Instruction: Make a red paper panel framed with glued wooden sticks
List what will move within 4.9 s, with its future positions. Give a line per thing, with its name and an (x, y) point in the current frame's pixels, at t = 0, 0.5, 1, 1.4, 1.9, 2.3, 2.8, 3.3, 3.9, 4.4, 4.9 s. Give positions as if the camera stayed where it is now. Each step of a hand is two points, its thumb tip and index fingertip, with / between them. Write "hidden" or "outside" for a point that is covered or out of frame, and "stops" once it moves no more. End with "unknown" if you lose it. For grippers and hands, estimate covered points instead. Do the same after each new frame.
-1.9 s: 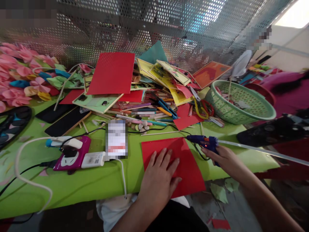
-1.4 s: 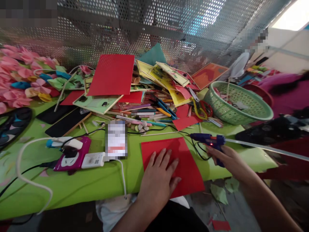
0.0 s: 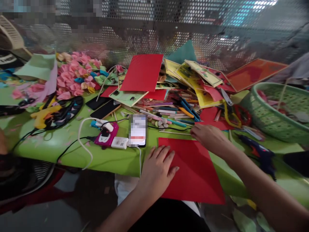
red paper sheet: (188, 168) (188, 168) (187, 170) (187, 169) (186, 169) (186, 168) (187, 169) (186, 165) (187, 169) (183, 166) (180, 159)
thin wooden stick: (176, 133) (179, 133) (175, 139) (175, 139) (175, 139) (175, 139) (176, 138) (181, 138) (178, 140) (179, 141) (171, 140)
left hand: (176, 165)/(175, 152) (171, 160)/(170, 149) (167, 157)/(164, 146) (166, 156)/(164, 146) (166, 156)/(164, 146) (166, 156)/(164, 146) (168, 156)/(163, 149) (165, 155)/(164, 146) (168, 158)/(164, 149) (172, 160)/(165, 145) (173, 169)/(169, 156)
right hand: (194, 132)/(193, 135) (196, 134)/(196, 136) (195, 140)/(192, 139) (194, 140)/(191, 140) (195, 140)/(191, 140) (195, 139)/(191, 140) (194, 139)/(191, 141) (201, 134)/(197, 135) (209, 156)/(196, 148) (176, 128)/(171, 124) (145, 125)/(144, 127)

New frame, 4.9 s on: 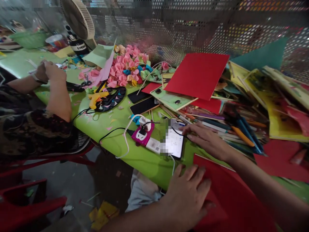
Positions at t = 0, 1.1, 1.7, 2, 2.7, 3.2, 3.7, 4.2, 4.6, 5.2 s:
red paper sheet: (232, 197) (235, 212) (237, 211) (235, 213) (236, 210) (238, 210) (251, 217) (255, 217) (239, 217) (252, 227)
thin wooden stick: (218, 164) (231, 169) (232, 167) (230, 167) (230, 166) (233, 167) (242, 170) (243, 170) (214, 166) (219, 170)
left hand: (219, 204)/(210, 182) (216, 192)/(211, 164) (225, 191)/(215, 163) (225, 193)/(214, 163) (221, 189)/(215, 161) (217, 185)/(212, 160) (203, 170)/(204, 151) (234, 214)/(238, 192) (222, 214)/(225, 192) (225, 202)/(220, 175)
right hand: (189, 135)/(184, 136) (274, 195)/(266, 182) (272, 199)/(256, 179) (264, 200)/(251, 178) (261, 195)/(248, 175) (256, 195)/(245, 174) (276, 200)/(271, 178) (287, 211)/(274, 203) (300, 220)/(286, 208) (277, 216)/(261, 198)

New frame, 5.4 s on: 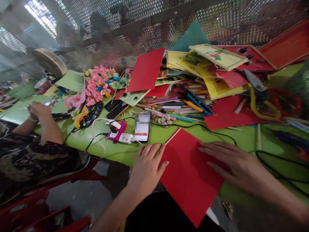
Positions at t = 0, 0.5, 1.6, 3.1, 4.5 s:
red paper sheet: (187, 171) (195, 179) (185, 168) (188, 166) (187, 170)
thin wooden stick: (167, 142) (184, 143) (177, 136) (187, 136) (181, 137)
left hand: (166, 160)/(165, 145) (177, 169)/(174, 149) (161, 144)/(161, 135) (172, 150)/(171, 136) (177, 152)/(173, 136)
right hand: (212, 161)/(198, 150) (224, 182)/(214, 169) (203, 149)/(197, 138) (226, 143)/(216, 137) (214, 152)/(202, 140)

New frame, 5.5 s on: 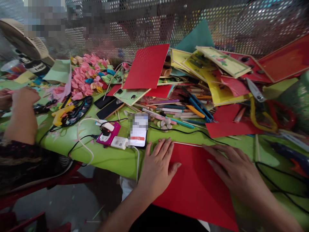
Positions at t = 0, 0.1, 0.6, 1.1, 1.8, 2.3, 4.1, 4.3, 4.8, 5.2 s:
thin wooden stick: (184, 144) (184, 143) (183, 144) (182, 145) (184, 144) (183, 144) (182, 145) (184, 145) (186, 144) (191, 145)
left hand: (179, 163)/(175, 143) (178, 162)/(174, 142) (177, 160)/(172, 142) (178, 162)/(172, 143) (180, 165)/(175, 143) (184, 170)/(179, 145) (164, 184)/(174, 165) (186, 164)/(184, 145) (185, 162)/(182, 143) (176, 157)/(174, 143)
right hand: (212, 161)/(204, 146) (212, 161)/(204, 146) (212, 162)/(204, 146) (211, 165)/(204, 146) (207, 163)/(200, 147) (205, 164)/(198, 147) (208, 164)/(201, 147) (208, 163)/(201, 147) (212, 160)/(205, 145) (222, 156)/(215, 147)

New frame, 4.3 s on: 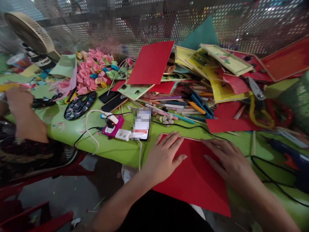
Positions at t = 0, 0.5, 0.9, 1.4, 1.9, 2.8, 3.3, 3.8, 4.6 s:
red paper sheet: (189, 171) (190, 168) (193, 167) (189, 169) (189, 169) (189, 174) (191, 177) (176, 166) (173, 158)
thin wooden stick: (184, 137) (188, 137) (193, 137) (184, 136) (185, 137) (171, 144) (165, 151) (152, 150) (148, 148)
left hand: (186, 154)/(184, 138) (184, 153)/(182, 137) (176, 149)/(175, 136) (171, 148)/(170, 135) (171, 151)/(169, 137) (188, 189)/(188, 165) (190, 207)/(188, 176) (169, 161)/(172, 147) (154, 165)/(161, 155)
right hand: (207, 155)/(201, 141) (210, 153)/(205, 139) (220, 148)/(214, 140) (213, 154)/(206, 143) (211, 156)/(205, 142) (207, 180)/(202, 155) (196, 169)/(195, 147) (189, 152)/(184, 134) (193, 93)/(196, 87)

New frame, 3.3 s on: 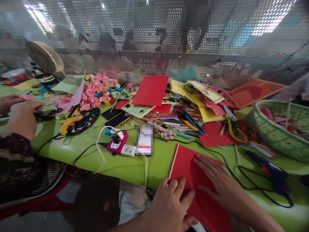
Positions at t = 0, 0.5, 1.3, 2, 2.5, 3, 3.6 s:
red paper sheet: (198, 186) (188, 177) (188, 173) stops
thin wooden stick: (173, 162) (165, 163) stops
left hand: (200, 221)/(194, 189) (176, 174)/(177, 161) (164, 177)/(169, 168) (161, 170)/(167, 169) (161, 170)/(168, 170) (161, 169)/(167, 169) (175, 164)/(174, 139)
right hand: (199, 184)/(196, 160) (191, 166)/(184, 148) (186, 113)/(188, 109) (188, 109)/(191, 112) (203, 112)/(202, 111) (193, 118)/(191, 117) (252, 143)/(250, 141)

